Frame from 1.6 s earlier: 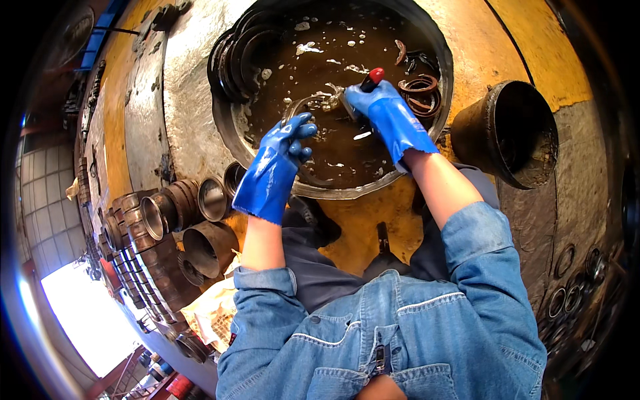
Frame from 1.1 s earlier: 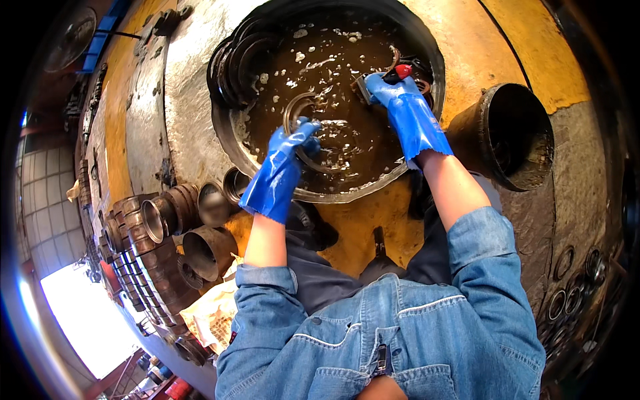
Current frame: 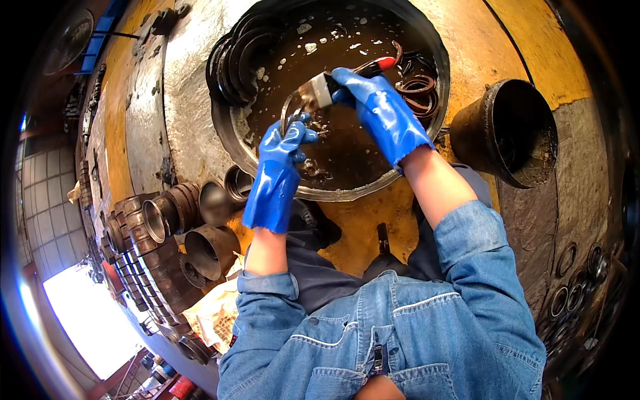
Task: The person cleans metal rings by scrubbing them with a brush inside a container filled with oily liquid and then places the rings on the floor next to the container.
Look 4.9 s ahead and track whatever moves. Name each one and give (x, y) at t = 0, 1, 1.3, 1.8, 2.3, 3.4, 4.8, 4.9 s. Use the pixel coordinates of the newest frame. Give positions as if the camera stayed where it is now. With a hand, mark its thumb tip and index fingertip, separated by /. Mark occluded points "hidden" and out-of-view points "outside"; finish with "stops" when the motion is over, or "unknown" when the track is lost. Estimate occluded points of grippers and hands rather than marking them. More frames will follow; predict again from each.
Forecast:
paintbrush with red-tipped black handle: (342, 82) (321, 113) (320, 112) (327, 130) (350, 68) (317, 107) (334, 83) (327, 92)
pair of metal rings: (312, 125) (284, 114) (293, 126) (288, 121) (289, 126) (286, 117) (285, 111) (285, 117)
left hand: (300, 125)/(302, 118) (267, 117)/(278, 106) (283, 118)/(293, 109) (269, 119)/(283, 110) (266, 124)/(283, 116) (280, 118)/(265, 98) (291, 114)/(283, 101) (292, 119)/(283, 105)
right hand: (345, 75)/(335, 87) (317, 117)/(317, 110) (324, 110)/(306, 97) (322, 133)/(331, 136) (336, 76)/(334, 65) (320, 108)/(311, 99) (324, 88)/(322, 92) (314, 87)/(314, 89)

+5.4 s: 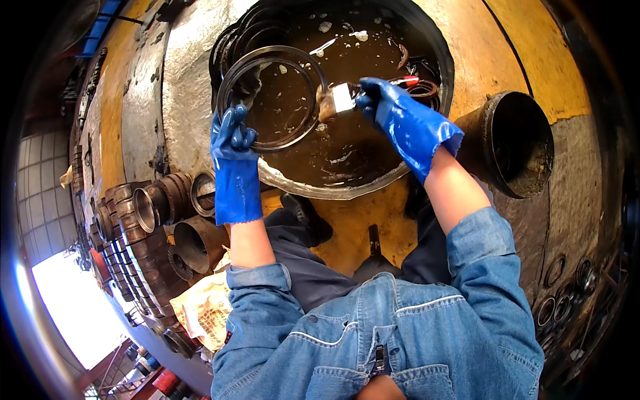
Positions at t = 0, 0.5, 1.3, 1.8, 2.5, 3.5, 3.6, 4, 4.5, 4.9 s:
paintbrush with red-tipped black handle: (366, 92) (347, 108) (365, 65) (360, 159) (365, 149) (372, 158) (378, 162) (384, 168) stops
pair of metal rings: (272, 98) (275, 113) (288, 114) (258, 114) (266, 129) (197, 133) (210, 129) (248, 124) (252, 122) (255, 125)
left hand: (232, 113)/(233, 102) (242, 113)/(240, 112) (239, 117)/(247, 107) (226, 119)/(231, 107) (252, 107)/(255, 94) (174, 123)/(178, 118) (185, 115)/(192, 111) (243, 110)/(248, 110) (276, 128)/(275, 125) (280, 129)/(280, 126)
right hand: (364, 78)/(360, 81) (336, 110)/(341, 120) (353, 67)/(355, 63) (353, 154)/(350, 143) (356, 152)/(358, 141) (365, 159)/(364, 147) (369, 161)/(367, 150) (376, 170)/(375, 155) stops

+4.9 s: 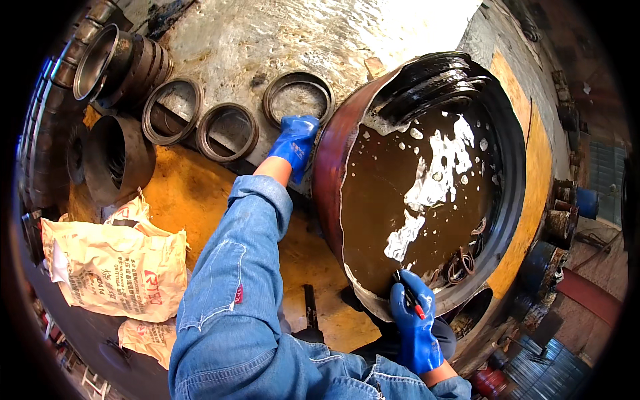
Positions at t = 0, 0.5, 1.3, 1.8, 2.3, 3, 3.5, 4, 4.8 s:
paintbrush with red-tipped black handle: (409, 294) (395, 274) (399, 254) (396, 260) (398, 261) (391, 256) (393, 246) (442, 227) (456, 222)
thin metal ring: hidden hidden hidden hidden hidden hidden (461, 135) (417, 212) (422, 224)
left hand: (312, 129)/(313, 125) (290, 81)/(281, 81) (434, 68)/(431, 56) (437, 61)/(430, 60) (417, 107)/(407, 95) (426, 91)/(415, 81) (463, 124)/(457, 114) (412, 221)/(401, 176) (410, 224)/(408, 198)
right hand: (399, 287)/(404, 275) (393, 274)/(395, 263) (396, 259)/(399, 255) (399, 266)/(399, 260) (401, 267)/(398, 262) (393, 265)/(391, 261) (393, 256)/(391, 249) (442, 231)/(433, 224) (458, 222)/(448, 221)

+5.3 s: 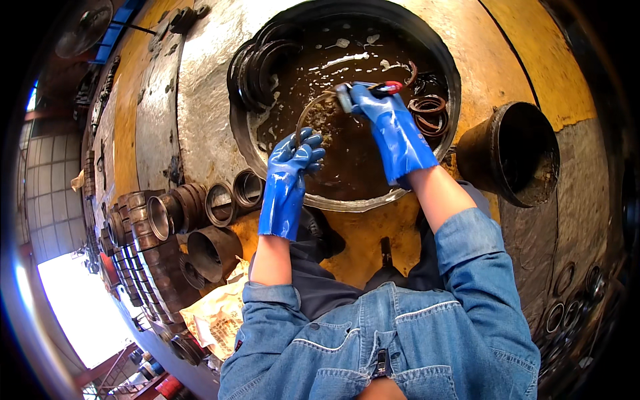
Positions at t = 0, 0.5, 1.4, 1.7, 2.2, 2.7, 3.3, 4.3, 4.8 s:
paintbrush with red-tipped black handle: (364, 93) (313, 118) (358, 123) (340, 147) (383, 102) (361, 78) (383, 103) (335, 158) (316, 127)
thin metal ring: (333, 132) (320, 144) (315, 122) (297, 117) (302, 136) (322, 130) (311, 112) (318, 157) (321, 157)
left hand: (307, 145)/(307, 132) (278, 126)/(303, 126) (284, 125)/(288, 116) (257, 124)/(262, 112) (260, 134)/(269, 124) (277, 130)/(288, 123) (280, 118)/(286, 112) (278, 139)/(285, 133) (292, 159)/(296, 148)
right hand: (352, 90)/(351, 97) (305, 125)/(298, 111) (354, 135)/(355, 136) (335, 148)/(333, 145) (375, 104)/(374, 100) (367, 72)/(359, 71) (381, 109)/(375, 107) (333, 163)/(341, 163) (305, 136)/(304, 137)

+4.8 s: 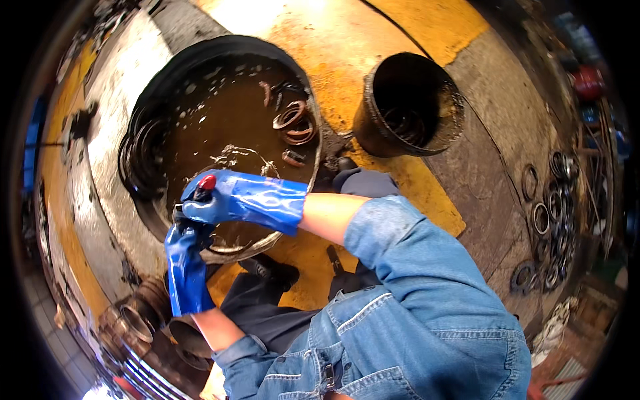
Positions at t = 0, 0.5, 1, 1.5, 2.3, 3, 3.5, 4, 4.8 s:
paintbrush with red-tipped black handle: (195, 197) (238, 141) (216, 157) (237, 211) (229, 164) (205, 155) (237, 182) (230, 163) (237, 151)
thin metal ring: (220, 215) (214, 197) (217, 188) (214, 190) (191, 204) (206, 203) (182, 197) (194, 191) (168, 190)
left hand: (197, 230)/(197, 218) (185, 217)/(182, 203) (187, 205)/(200, 193) (193, 205)/(199, 196) (158, 225)/(160, 210) (181, 211)/(190, 204) (156, 221)/(165, 206) (168, 209)/(180, 199) (142, 228)/(147, 212)
right hand: (188, 211)/(191, 210) (233, 143)/(237, 149) (205, 156)/(204, 158) (235, 215)/(246, 214) (223, 169)/(219, 161) (200, 146)/(201, 152) (233, 181)/(238, 189) (227, 172)/(227, 170) (223, 159)/(242, 162)

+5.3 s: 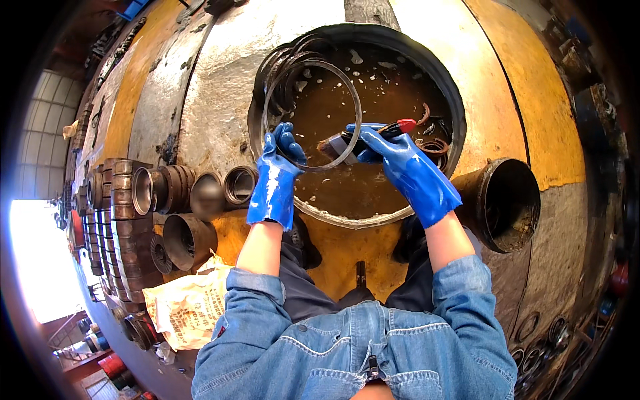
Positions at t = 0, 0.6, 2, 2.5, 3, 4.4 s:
paintbrush with red-tipped black handle: (365, 136) (361, 142) (345, 150) (390, 126) (372, 188) (397, 195)
thin metal ring: (312, 114) (338, 114) (325, 107) (288, 95) (296, 103) (212, 201)
left hand: (265, 132)/(276, 125) (311, 133)/(297, 106) (293, 126)/(303, 122) (257, 119)/(270, 112) (277, 118)/(292, 110) (215, 216)/(219, 213)
right hand: (367, 130)/(354, 130) (367, 153)/(363, 150) (345, 140)/(338, 142) (383, 122)/(376, 123) (364, 187)/(362, 178) (385, 197)/(384, 187)

